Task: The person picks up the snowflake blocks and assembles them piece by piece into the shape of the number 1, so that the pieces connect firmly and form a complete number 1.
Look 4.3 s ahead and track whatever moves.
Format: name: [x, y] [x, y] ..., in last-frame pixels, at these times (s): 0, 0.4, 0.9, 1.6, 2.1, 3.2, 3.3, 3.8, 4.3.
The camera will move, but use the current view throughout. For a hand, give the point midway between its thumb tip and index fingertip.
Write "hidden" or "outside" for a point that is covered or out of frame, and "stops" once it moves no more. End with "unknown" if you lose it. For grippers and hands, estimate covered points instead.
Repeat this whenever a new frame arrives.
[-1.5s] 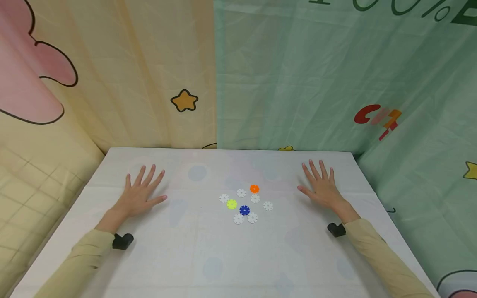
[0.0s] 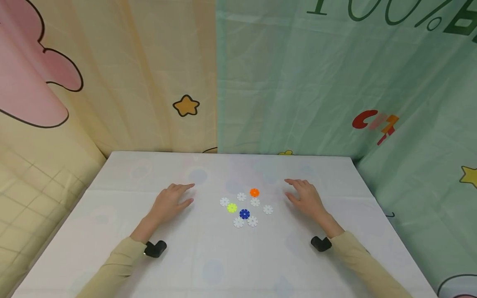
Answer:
white snowflake block: [224, 201] [224, 201] [224, 201] [224, 200] [224, 200] [237, 193] stops
white snowflake block: [268, 209] [268, 209] [268, 209] [267, 208] [266, 208] [254, 192] [254, 191] [248, 192] [245, 194]
left hand: [191, 193] [208, 197] [221, 200] [224, 203] [224, 201] [233, 196] stops
right hand: [285, 188] [275, 192] [268, 202] [265, 210] [264, 209] [254, 191] [252, 190] [247, 192] [247, 194]

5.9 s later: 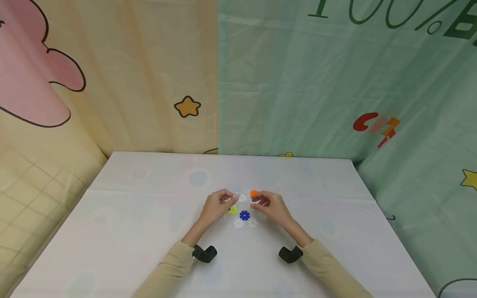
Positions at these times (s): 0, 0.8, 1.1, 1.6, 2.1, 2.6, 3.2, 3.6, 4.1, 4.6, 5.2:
white snowflake block: [235, 196] [229, 196] [229, 197] [230, 197] [234, 198] [238, 197] [237, 197] [235, 197] [232, 198] [227, 197] [224, 196]
white snowflake block: [253, 223] [253, 222] [252, 222] [254, 212] [250, 200] [246, 193] [243, 194] [241, 193] [240, 194] [235, 193] [231, 192]
right hand: [250, 203] [251, 224] [251, 224] [251, 213] [249, 198] [245, 192] [242, 193] [241, 192] [242, 192] [244, 200] [238, 220]

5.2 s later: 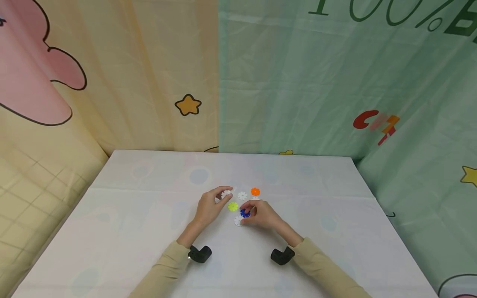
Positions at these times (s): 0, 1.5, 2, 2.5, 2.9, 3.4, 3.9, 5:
white snowflake block: [239, 220] [246, 190] [245, 189] [244, 189] [243, 187] [243, 190] [242, 190] [236, 190]
right hand: [239, 218] [245, 189] [245, 186] [244, 187] [244, 186] [245, 188] [246, 187] [243, 213]

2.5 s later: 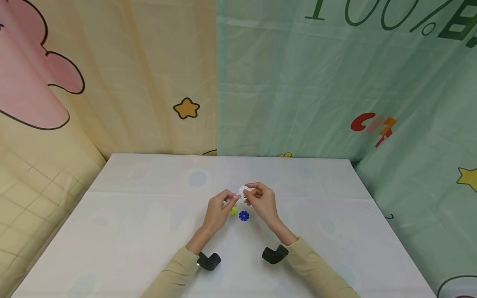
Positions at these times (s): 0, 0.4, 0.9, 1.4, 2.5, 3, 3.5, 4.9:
white snowflake block: [238, 196] [237, 195] [234, 196] [233, 197] [228, 196] [226, 197] [226, 199] hidden
white snowflake block: [243, 191] [242, 190] [242, 193] [241, 193] [235, 192] stops
blue snowflake block: [244, 215] [244, 215] [244, 215] [244, 215] [243, 215] [244, 214] [245, 200] [242, 191]
right hand: [242, 190] [242, 189] [243, 191] [245, 189] [242, 216] [242, 213] [244, 199] [239, 189]

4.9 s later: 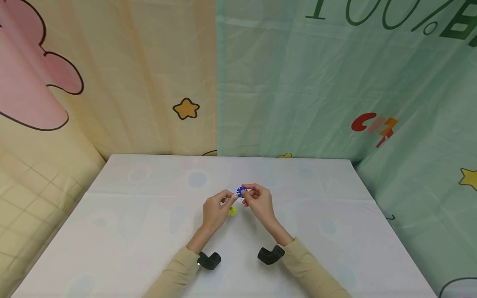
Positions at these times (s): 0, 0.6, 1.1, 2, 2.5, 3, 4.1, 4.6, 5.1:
orange snowflake block: [254, 196] [254, 196] [254, 196] [254, 196] [254, 195] [254, 193] [245, 190] stops
right hand: [239, 190] [241, 191] [245, 188] [253, 194] [252, 196] [254, 192] [244, 188] stops

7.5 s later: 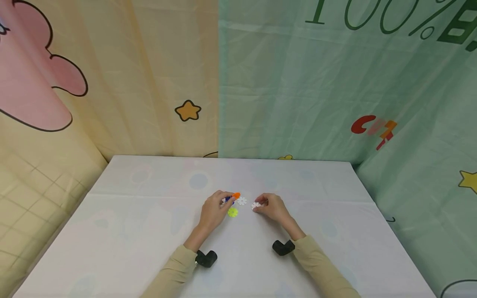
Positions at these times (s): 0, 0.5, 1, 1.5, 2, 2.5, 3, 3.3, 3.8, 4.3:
blue snowflake block: [228, 199] [229, 199] [230, 201] [230, 201] [230, 199] [227, 199] [228, 201] [225, 202] [221, 199] [218, 198]
orange snowflake block: [236, 195] [237, 196] [239, 198] [240, 197] [239, 195] [236, 195] [235, 196] [231, 197] [227, 194] [225, 193]
white snowflake block: [256, 205] [253, 200] [248, 194] [246, 193] [243, 192] [242, 192] [241, 194] [240, 193] [234, 190] [232, 190]
right hand: [253, 207] [251, 199] [247, 192] [244, 190] [242, 190] [243, 189] [244, 190] [244, 190] [241, 201] [233, 210]

